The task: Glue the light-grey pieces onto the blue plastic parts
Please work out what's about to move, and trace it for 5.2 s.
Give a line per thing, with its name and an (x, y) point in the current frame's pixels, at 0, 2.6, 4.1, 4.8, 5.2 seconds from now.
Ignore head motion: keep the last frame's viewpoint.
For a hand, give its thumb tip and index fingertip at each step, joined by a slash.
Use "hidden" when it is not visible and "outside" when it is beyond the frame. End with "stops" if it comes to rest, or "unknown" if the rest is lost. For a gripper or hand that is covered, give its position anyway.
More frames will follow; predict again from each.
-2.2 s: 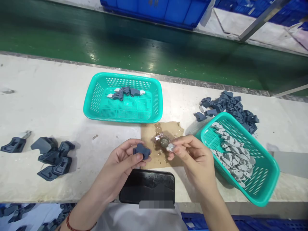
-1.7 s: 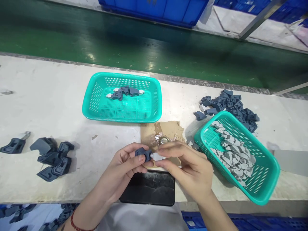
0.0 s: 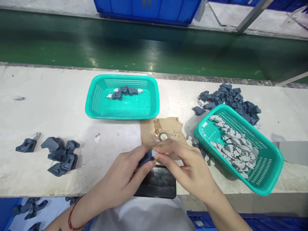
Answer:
blue plastic part: (146, 158) (115, 88) stops
light-grey piece: (154, 153) (123, 88) stops
blue plastic part: (51, 144) (93, 147) (150, 151) (151, 154) (150, 157)
light-grey piece: hidden (177, 136) (173, 140) (161, 152) (160, 153)
left hand: (153, 161)/(155, 164) (99, 145)/(82, 143) (151, 153)/(155, 145) (153, 158)/(156, 153) (152, 158)/(156, 158)
right hand: (156, 155)/(152, 157) (174, 137)/(173, 133) (173, 137)/(173, 139) (161, 150)/(161, 152) (159, 151)/(161, 157)

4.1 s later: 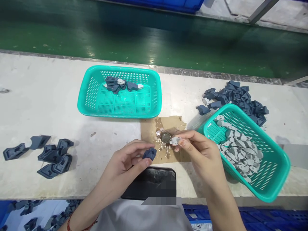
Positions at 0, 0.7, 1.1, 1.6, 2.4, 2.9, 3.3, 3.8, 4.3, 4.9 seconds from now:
blue plastic part: (150, 154) (151, 157) (150, 159) (148, 157) (118, 93) (122, 84) stops
light-grey piece: (175, 141) (162, 154) (160, 155) (159, 154) (120, 81) (126, 92) stops
blue plastic part: (39, 141) (39, 141) (39, 141) (39, 141) (39, 141) (27, 147) (72, 149) (133, 151) (139, 153) (135, 155)
light-grey piece: hidden hidden hidden hidden hidden hidden (200, 138) (177, 140) (165, 138) (172, 138)
left hand: (152, 157)/(156, 148) (153, 162)/(156, 157) (153, 163)/(156, 161) (153, 161)/(155, 159) (119, 114)/(117, 92) (46, 137)/(42, 135) unknown
right hand: (176, 139)/(176, 141) (163, 155)/(163, 158) (160, 155)/(163, 162) (158, 156)/(162, 169) (220, 120)/(221, 121) (214, 124)/(217, 128) (203, 134)/(199, 135) (178, 135)/(172, 135) (171, 142)/(163, 142) (173, 140)/(171, 137)

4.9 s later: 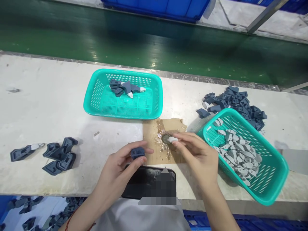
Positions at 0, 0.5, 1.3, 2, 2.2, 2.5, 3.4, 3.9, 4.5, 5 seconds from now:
blue plastic part: (138, 153) (144, 152) (147, 150) (156, 158) (130, 113) (123, 96) stops
light-grey piece: (173, 139) (161, 158) (158, 150) (165, 153) (142, 108) (128, 104) stops
blue plastic part: (69, 144) (69, 144) (69, 144) (69, 144) (69, 144) (76, 144) (108, 144) (142, 158) (149, 158) (149, 160)
light-grey piece: hidden hidden hidden hidden hidden hidden (168, 138) (171, 139) (175, 152) (162, 159)
left hand: (146, 155)/(148, 145) (147, 145)/(145, 143) (154, 152)/(153, 150) (163, 163)/(168, 156) (137, 120)/(139, 108) (89, 107)/(87, 91) (110, 147)/(110, 134) (141, 156)/(145, 147) (150, 155)/(154, 151) (152, 160)/(155, 155)
right hand: (174, 141)/(172, 138) (163, 160)/(166, 160) (162, 154)/(159, 155) (172, 157)/(168, 156) (218, 132)/(216, 128) (218, 135)/(214, 134) (170, 139)/(170, 144) (172, 134)/(174, 143) (180, 143)/(180, 156) (163, 152)/(167, 165)

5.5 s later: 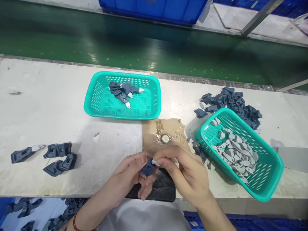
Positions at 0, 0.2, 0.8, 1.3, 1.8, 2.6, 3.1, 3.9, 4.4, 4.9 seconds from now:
blue plastic part: (147, 167) (144, 166) (145, 168) (148, 174) (151, 144) (117, 108) stops
light-grey piece: (155, 162) (152, 161) (153, 159) (159, 165) (163, 141) (119, 100) stops
blue plastic part: (64, 149) (64, 149) (64, 149) (64, 149) (64, 149) (59, 148) (112, 147) (141, 154) (145, 154) (144, 156)
light-grey piece: hidden hidden hidden hidden hidden (197, 132) (174, 137) (175, 138) (166, 139) (176, 142)
left hand: (149, 154)/(153, 174) (146, 150)/(149, 173) (152, 153)/(149, 176) (161, 166)/(149, 184) (165, 142)/(162, 144) (70, 148)/(66, 141) (112, 148)/(113, 139) (146, 153)/(140, 148) (147, 154)/(147, 148) (148, 155)/(148, 149)
right hand: (159, 157)/(156, 165) (156, 158)/(152, 164) (154, 153)/(153, 161) (163, 159)/(164, 176) (207, 135)/(197, 143) (197, 134)/(195, 125) (175, 136)/(171, 132) (174, 137)/(174, 137) (168, 142)/(164, 143) (177, 141)/(177, 137)

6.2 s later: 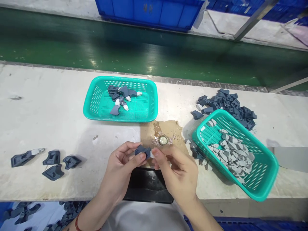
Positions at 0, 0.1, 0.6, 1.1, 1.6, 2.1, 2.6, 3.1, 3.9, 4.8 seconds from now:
blue plastic part: (143, 152) (143, 155) (140, 148) (100, 106) stops
light-grey piece: (153, 153) (154, 153) (153, 145) (95, 100) stops
blue plastic part: (52, 158) (52, 158) (52, 158) (51, 157) (50, 157) (81, 153) (129, 158) (140, 165) (138, 166) (126, 103)
light-grey piece: hidden hidden hidden hidden (197, 135) (169, 139) (163, 142) (155, 161) (150, 164) (127, 97)
left hand: (149, 153)/(141, 148) (151, 155)/(146, 150) (146, 145)/(146, 149) (63, 133)/(61, 122) (53, 158)/(56, 151) (78, 149)/(81, 140) (133, 159)/(134, 152) (144, 168)/(148, 163) (143, 168)/(148, 162) (118, 120)/(119, 105)
right hand: (154, 151)/(154, 162) (155, 149)/(159, 163) (186, 141)/(179, 147) unknown

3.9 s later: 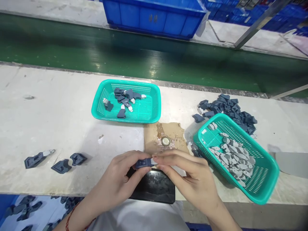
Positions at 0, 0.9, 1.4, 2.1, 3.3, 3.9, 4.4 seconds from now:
blue plastic part: (143, 164) (133, 105) (146, 103) stops
light-grey piece: (154, 162) (134, 99) (140, 102) stops
blue plastic part: (78, 159) (77, 160) (77, 160) (116, 158) (134, 151) (138, 154) (137, 155)
light-grey piece: hidden hidden hidden (169, 142) (160, 158) (146, 157) (147, 153)
left hand: (147, 165)/(153, 160) (125, 120)/(127, 106) (75, 163)/(77, 148) (119, 160)/(118, 152) (135, 147)/(136, 143) (141, 152)/(139, 149) (145, 156)/(142, 155)
right hand: (160, 164)/(150, 164) (217, 146)/(210, 143) unknown

